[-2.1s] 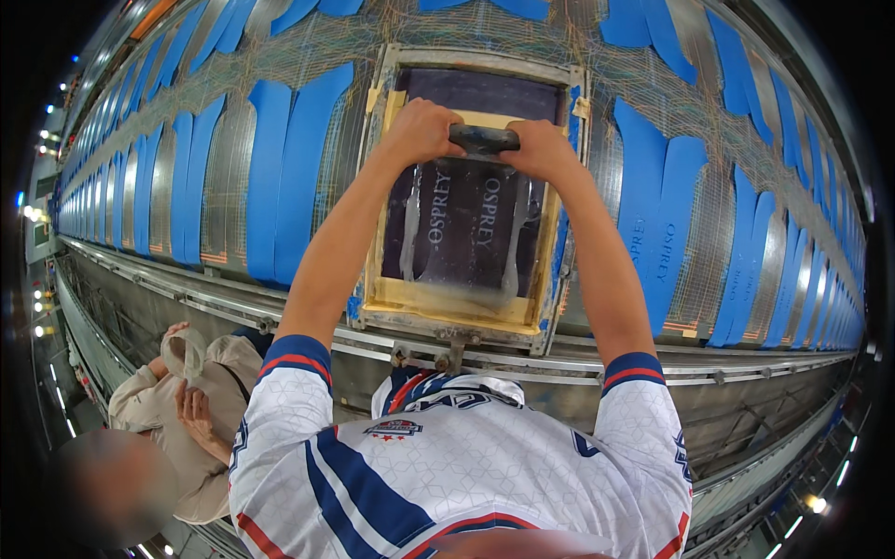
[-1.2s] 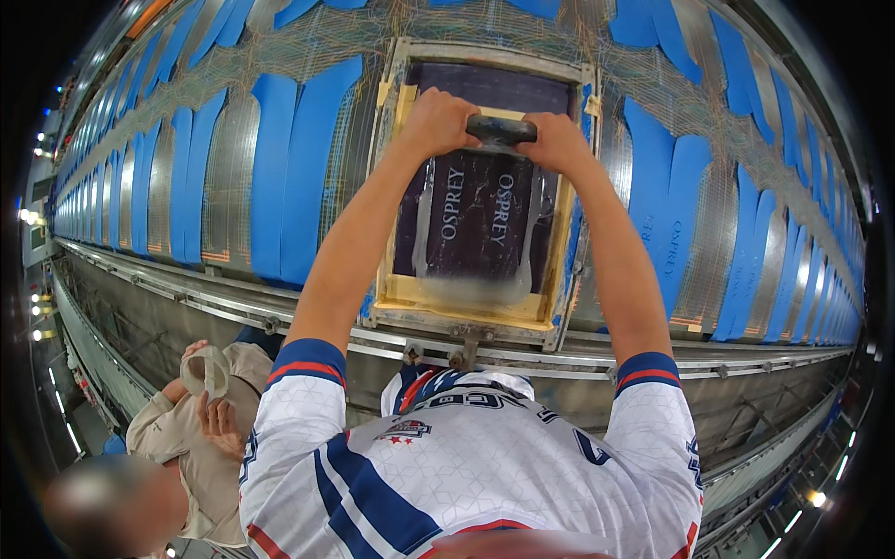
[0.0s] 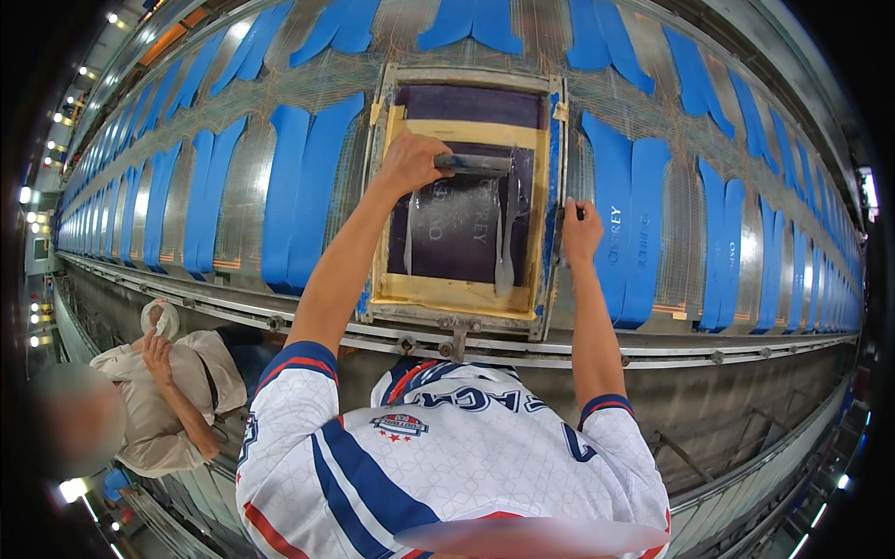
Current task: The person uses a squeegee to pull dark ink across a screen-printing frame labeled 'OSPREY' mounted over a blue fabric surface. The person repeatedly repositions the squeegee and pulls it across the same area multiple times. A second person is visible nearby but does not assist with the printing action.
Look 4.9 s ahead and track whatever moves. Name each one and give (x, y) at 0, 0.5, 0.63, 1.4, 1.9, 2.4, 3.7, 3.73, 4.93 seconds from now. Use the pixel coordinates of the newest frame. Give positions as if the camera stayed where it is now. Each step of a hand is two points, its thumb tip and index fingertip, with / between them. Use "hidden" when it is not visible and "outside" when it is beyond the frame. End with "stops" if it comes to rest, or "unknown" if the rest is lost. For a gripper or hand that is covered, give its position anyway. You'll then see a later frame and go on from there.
dark-handled squeegee: (468, 165) (457, 266) (450, 265) (461, 191) (459, 165) (460, 175) (458, 233) (458, 203) (437, 259)
OSPREY screen-printing frame: (464, 200) (455, 200) (447, 204) (454, 199) (450, 190) (450, 190) (454, 199) (449, 198) (438, 193)
left hand: (448, 171)/(447, 162) (431, 280)/(434, 263) (425, 273)/(426, 259) (441, 201)/(433, 188) (443, 178)/(436, 166) (440, 189)/(437, 172) (438, 241)/(429, 229) (437, 224)/(428, 211) (416, 269)/(412, 254)
right hand: (571, 197)/(574, 208) (556, 186)/(561, 198) (545, 190)/(547, 202) (544, 209)/(547, 221) (472, 181)/(480, 168) (476, 191)/(484, 178) (551, 198)/(552, 207) (550, 199)/(550, 207) (529, 189)/(527, 197)

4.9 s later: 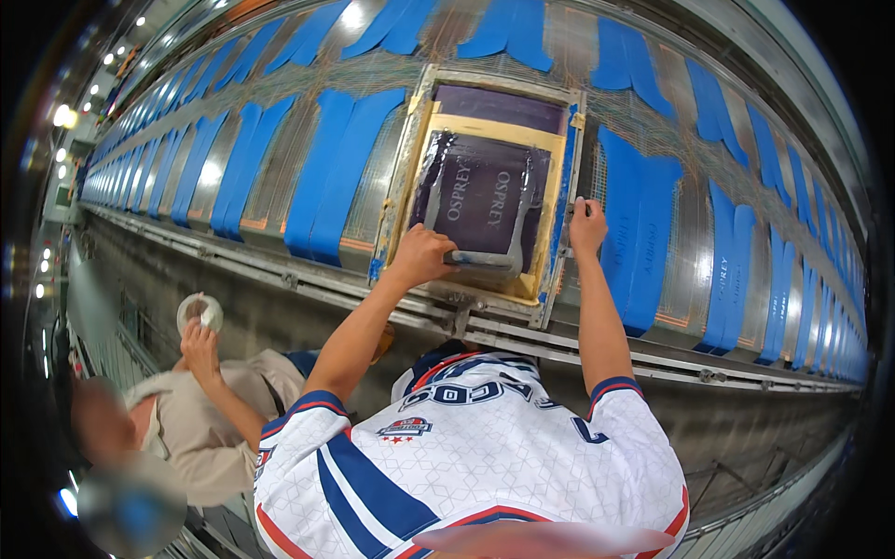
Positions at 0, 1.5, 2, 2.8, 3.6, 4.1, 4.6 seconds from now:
dark-handled squeegee: (477, 260) (496, 150) (480, 231) (485, 195) (472, 249) (471, 245) (482, 165)
left hand: (454, 268)/(451, 252) (479, 161)/(478, 143) (466, 234)/(462, 220) (464, 205)/(460, 190) (453, 260)/(452, 251) (450, 258)/(449, 241) (459, 178)/(456, 162)
right hand: (579, 199)/(577, 209) (507, 167)/(518, 152) (497, 240)/(506, 226) (577, 203)/(582, 210) (587, 190)/(593, 198) (592, 198)/(598, 201) (540, 155)/(554, 157)

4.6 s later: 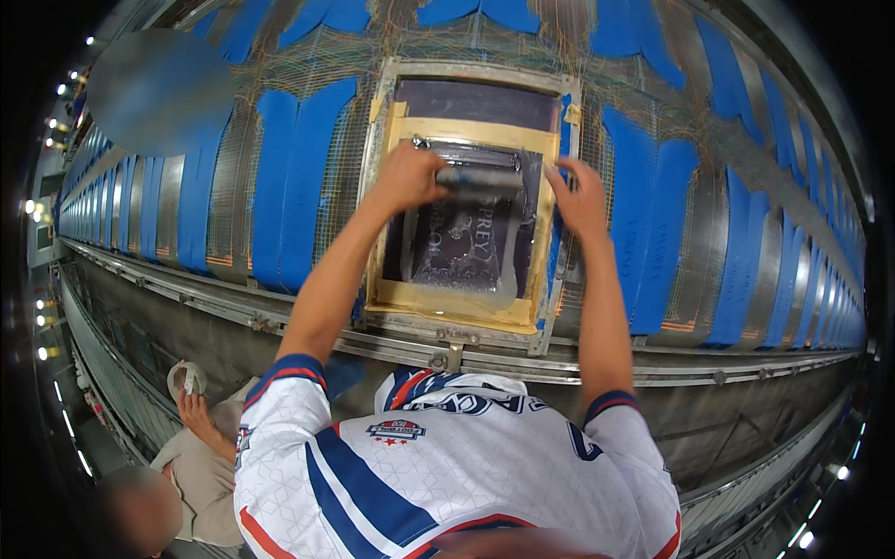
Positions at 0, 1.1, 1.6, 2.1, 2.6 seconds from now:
dark-handled squeegee: (475, 179) (486, 137) (470, 267) (467, 297) (477, 155)
OSPREY screen-printing frame: (471, 204) (471, 204) (471, 204) (475, 188) (468, 183)
left hand: (449, 197)/(444, 176) (467, 153)/(463, 127) (451, 278)/(446, 261) (441, 304)/(436, 287) (452, 166)/(452, 152)
right hand: (546, 173)/(559, 167) (503, 158)/(511, 141) (486, 276)/(499, 254) (583, 194)/(587, 202) (585, 200)/(592, 207)

